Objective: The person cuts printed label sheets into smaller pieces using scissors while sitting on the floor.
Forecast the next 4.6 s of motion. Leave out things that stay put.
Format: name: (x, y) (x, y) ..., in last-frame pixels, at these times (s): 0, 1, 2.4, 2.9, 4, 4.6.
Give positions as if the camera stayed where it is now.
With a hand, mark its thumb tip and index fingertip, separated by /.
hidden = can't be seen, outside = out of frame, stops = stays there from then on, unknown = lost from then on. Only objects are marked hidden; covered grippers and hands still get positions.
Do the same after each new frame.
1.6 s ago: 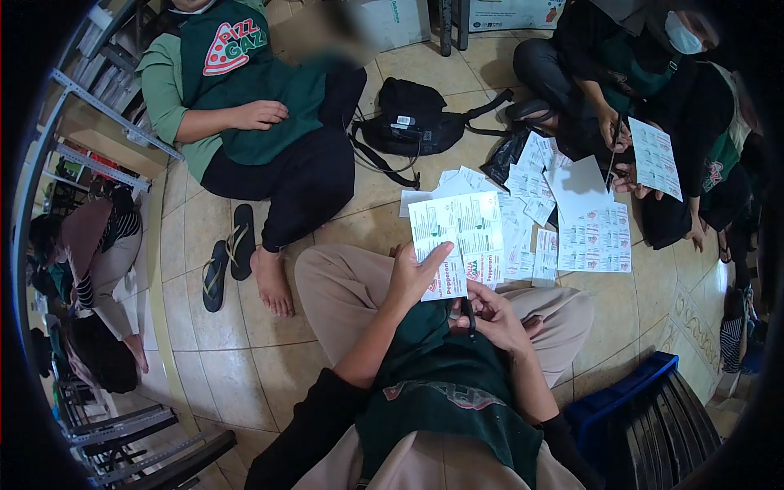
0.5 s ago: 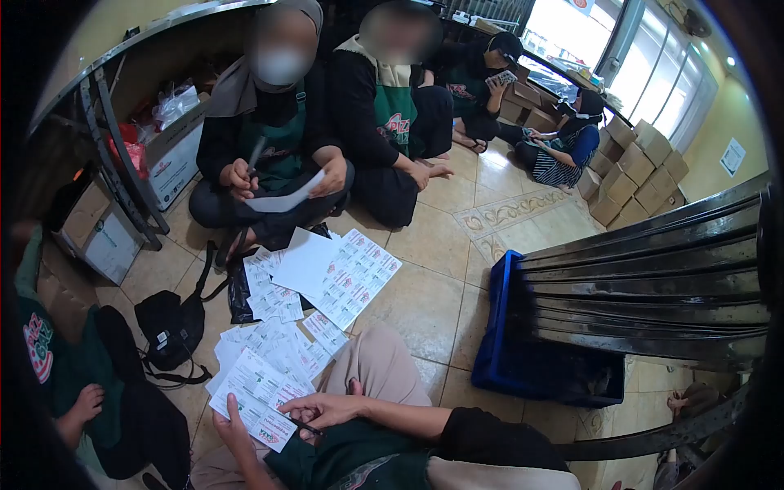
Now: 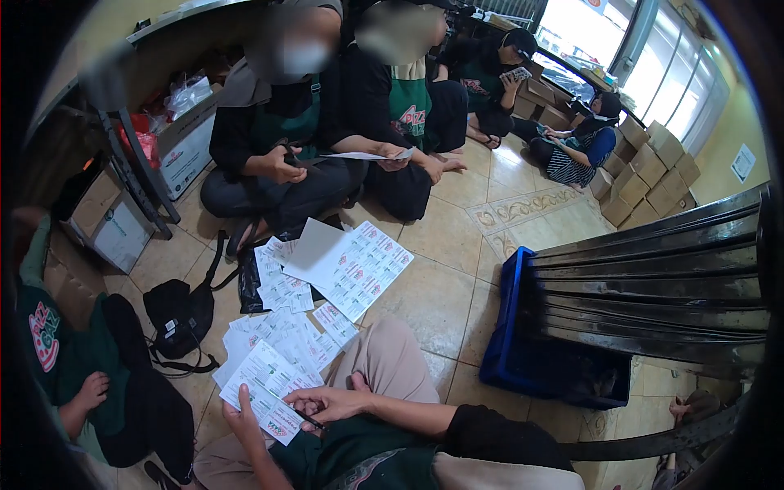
black-handled scissors: (301, 415) (285, 407) (285, 409) (290, 403) (293, 371) (329, 292)
small printed label sheet: (270, 391) (150, 420) (156, 421) (165, 421) (234, 386) (259, 382)
left hand: (241, 388)/(242, 383) (239, 390)/(242, 386) (244, 393)/(246, 390) (255, 389)/(257, 386) (268, 379)/(258, 374) (278, 379)/(262, 373)
right hand: (307, 428)/(284, 405) (304, 430)/(279, 410) (297, 428)/(277, 405) (292, 419)/(277, 395) (293, 380)/(297, 365) (326, 307)/(341, 286)

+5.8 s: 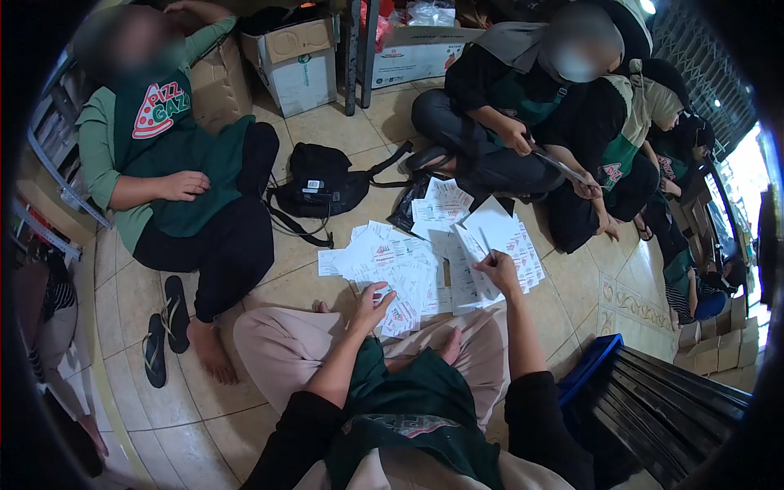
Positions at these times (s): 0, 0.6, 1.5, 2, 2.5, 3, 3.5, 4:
black-handled scissors: (488, 250) (461, 272) (434, 304) (411, 357) (412, 343) stops
large printed label sheet: (480, 262) (458, 264) (376, 269) (370, 249) (372, 251) stops
left hand: (393, 294)/(385, 286) (408, 302)/(409, 299) (346, 283)/(342, 277) (318, 272)/(320, 268) unknown
right hand: (474, 266)/(488, 268) (454, 274)/(463, 275) (433, 312)/(427, 299) (414, 388)/(394, 356) (417, 379)/(395, 341) stops

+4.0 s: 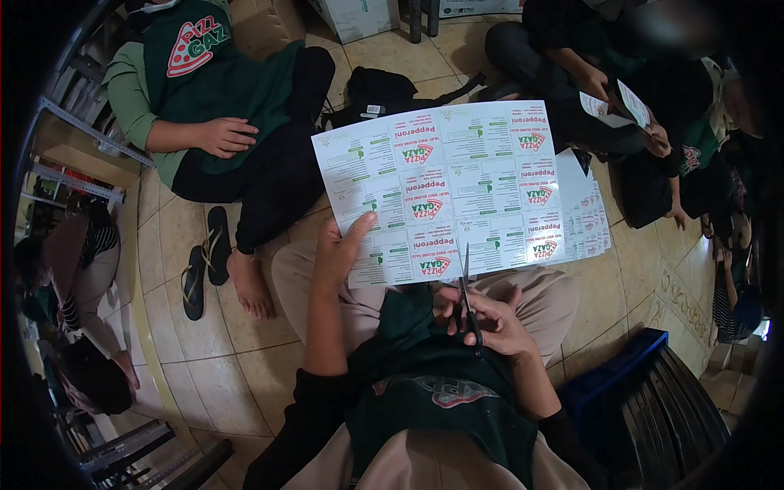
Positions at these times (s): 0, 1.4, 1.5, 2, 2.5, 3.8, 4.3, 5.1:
black-handled scissors: (466, 301) (466, 302) (464, 300) (467, 298) (463, 292) (471, 286) (474, 280) (483, 277)
large printed label sheet: (439, 192) (434, 187) (437, 193) (443, 198) hidden (445, 209) (454, 226) (454, 242)
right hand: (460, 344)/(446, 291) (456, 327)/(450, 286) (455, 326)/(449, 284) (456, 322)/(453, 282) (462, 316)/(469, 286) (464, 307)/(460, 268) (466, 305)/(462, 266) (468, 297)/(469, 261)

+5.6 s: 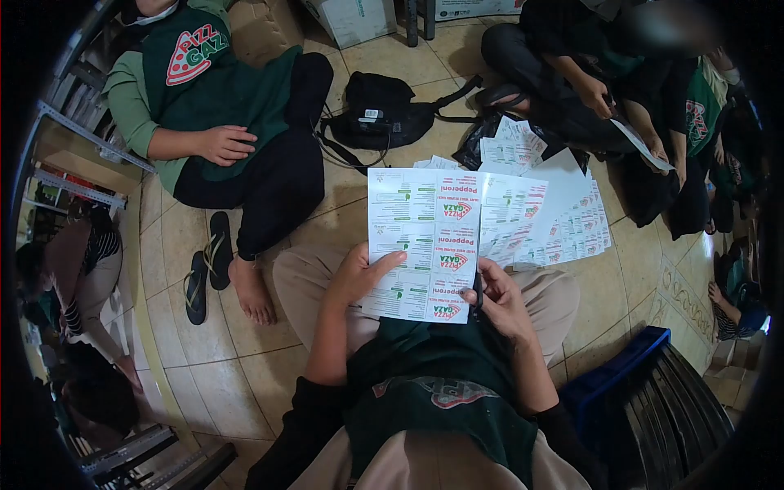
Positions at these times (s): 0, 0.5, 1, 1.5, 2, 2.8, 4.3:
black-handled scissors: (478, 274) (481, 269) (485, 266) (484, 264) (486, 261) (483, 261) (528, 249)
large printed label sheet: (452, 246) (453, 249) (456, 256) (444, 258) (432, 260) hidden (426, 234)
right hand: (464, 295)/(466, 259) (467, 290)/(469, 255) (471, 284)/(473, 250) (471, 284)/(473, 249) (472, 280)/(474, 245) (469, 277)/(472, 246) (520, 278)/(510, 233)

